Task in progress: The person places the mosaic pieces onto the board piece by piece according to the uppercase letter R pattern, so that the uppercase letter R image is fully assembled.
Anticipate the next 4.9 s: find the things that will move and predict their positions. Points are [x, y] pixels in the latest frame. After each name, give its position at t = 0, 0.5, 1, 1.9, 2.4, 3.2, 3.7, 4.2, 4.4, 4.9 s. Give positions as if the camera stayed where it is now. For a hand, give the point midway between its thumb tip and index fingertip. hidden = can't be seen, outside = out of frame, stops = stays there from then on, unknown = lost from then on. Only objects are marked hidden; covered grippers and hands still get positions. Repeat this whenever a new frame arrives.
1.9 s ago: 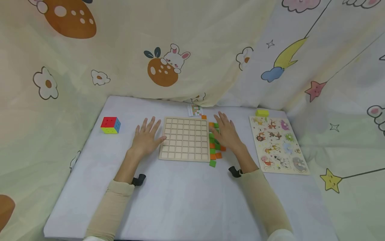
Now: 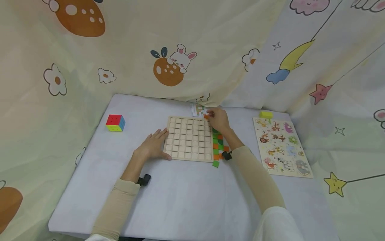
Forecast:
orange square tile: [206, 116] [194, 121] [186, 125] stops
green square tile: [220, 126] [220, 126] [220, 126] [220, 126] [220, 126] [220, 126] [221, 125] [210, 123] [205, 122] [195, 123]
right hand: [208, 114] [197, 117] [188, 120] [194, 120] [207, 119] [223, 125] [225, 122] [214, 120] [208, 119] [197, 121]

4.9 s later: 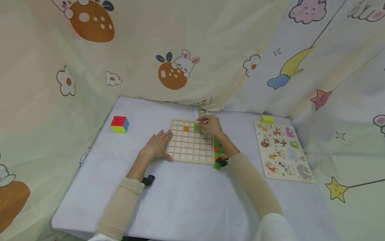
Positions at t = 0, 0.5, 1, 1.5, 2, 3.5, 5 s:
orange square tile: [217, 128] [217, 128] [217, 128] [217, 128] [217, 128] [199, 129] [198, 129]
right hand: [199, 123] [194, 125] [197, 125] [213, 124] [219, 126] [200, 126] [217, 132]

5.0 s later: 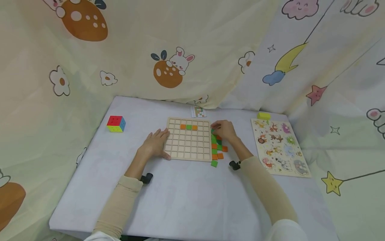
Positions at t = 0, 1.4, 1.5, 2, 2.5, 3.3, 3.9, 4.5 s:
dark green quarter-circle tile: [213, 131] [202, 127] stops
right hand: [214, 130] [204, 124] [203, 125] [201, 125] [206, 124] [219, 131] [221, 131] [216, 126]

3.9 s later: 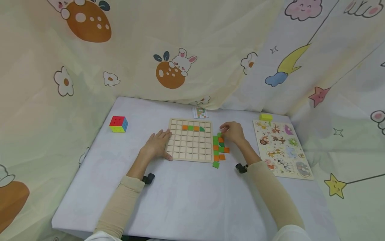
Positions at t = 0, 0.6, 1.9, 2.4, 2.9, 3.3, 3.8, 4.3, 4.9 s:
green square tile: [220, 134] [215, 131] [187, 130] [184, 133] stops
right hand: [222, 132] [218, 127] [189, 127] [186, 130] [188, 130] [195, 127] [207, 128] [221, 137] [222, 138]

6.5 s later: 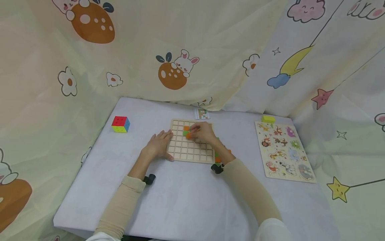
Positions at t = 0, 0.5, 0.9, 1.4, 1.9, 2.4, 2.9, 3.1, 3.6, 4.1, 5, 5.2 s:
green square tile: [217, 144] [217, 144] [217, 144] [217, 144] [217, 144] [217, 144] [217, 144] [217, 144] [217, 142] [217, 143] [205, 139] [200, 137]
right hand: [191, 133] [187, 136] [188, 136] [195, 134] [208, 131] [218, 136] [219, 148] [219, 149] [219, 144] [218, 144] [206, 136] [201, 135]

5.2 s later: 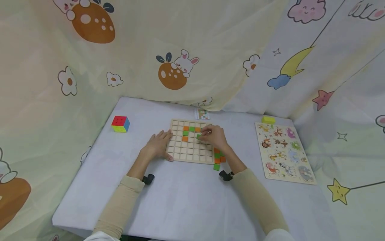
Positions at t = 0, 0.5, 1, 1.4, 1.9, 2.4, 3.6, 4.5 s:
green square tile: [199, 137] [191, 139] stops
orange square tile: [217, 151] [217, 151] [217, 151] [217, 151] [217, 151] [217, 151] [202, 139] [197, 140]
right hand: [200, 135] [194, 135] [193, 137] [204, 136] [217, 144] [218, 149] [203, 136] [202, 136]

